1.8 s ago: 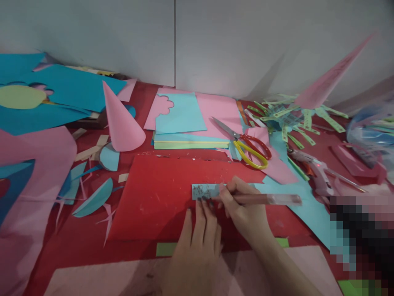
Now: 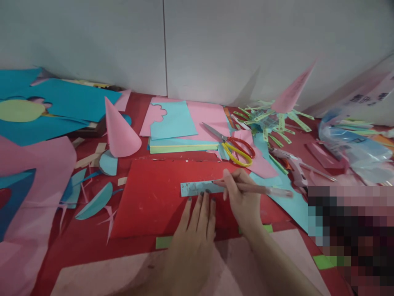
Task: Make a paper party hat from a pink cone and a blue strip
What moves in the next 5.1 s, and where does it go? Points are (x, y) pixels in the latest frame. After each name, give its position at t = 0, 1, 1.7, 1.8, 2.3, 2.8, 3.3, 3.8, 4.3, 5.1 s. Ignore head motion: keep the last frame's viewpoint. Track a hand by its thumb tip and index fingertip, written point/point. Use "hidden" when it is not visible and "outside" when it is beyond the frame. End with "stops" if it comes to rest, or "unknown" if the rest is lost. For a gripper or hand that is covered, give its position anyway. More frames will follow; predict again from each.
pink pen: (252, 188) (244, 181) (241, 186) stops
right hand: (224, 171)/(230, 187) (222, 167)/(221, 182) (213, 174)/(222, 186) stops

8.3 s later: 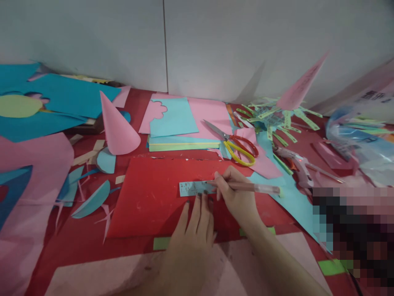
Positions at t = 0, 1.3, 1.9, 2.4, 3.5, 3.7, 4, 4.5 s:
pink pen: (243, 187) (252, 185) (258, 191) (252, 181) (241, 184) stops
left hand: (214, 229)/(210, 208) (215, 231)/(211, 206) (215, 229)/(206, 199) (215, 229)/(212, 201) stops
right hand: (215, 174)/(223, 189) (223, 169)/(231, 185) (229, 169)/(234, 186) (227, 166)/(233, 180) (214, 171)/(223, 187) stops

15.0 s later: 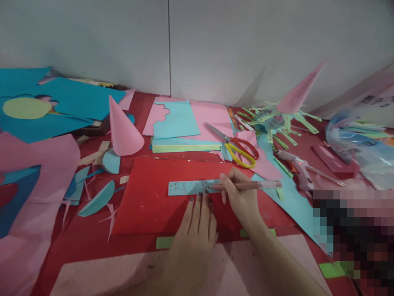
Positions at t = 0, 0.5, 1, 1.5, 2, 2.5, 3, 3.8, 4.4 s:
right hand: (221, 174)/(230, 189) (222, 173)/(231, 188) (231, 167)/(230, 183) (219, 173)/(226, 188) (217, 176)/(224, 190) (218, 174)/(228, 189) (221, 172)/(231, 187) (223, 172)/(231, 186) (224, 173)/(233, 187)

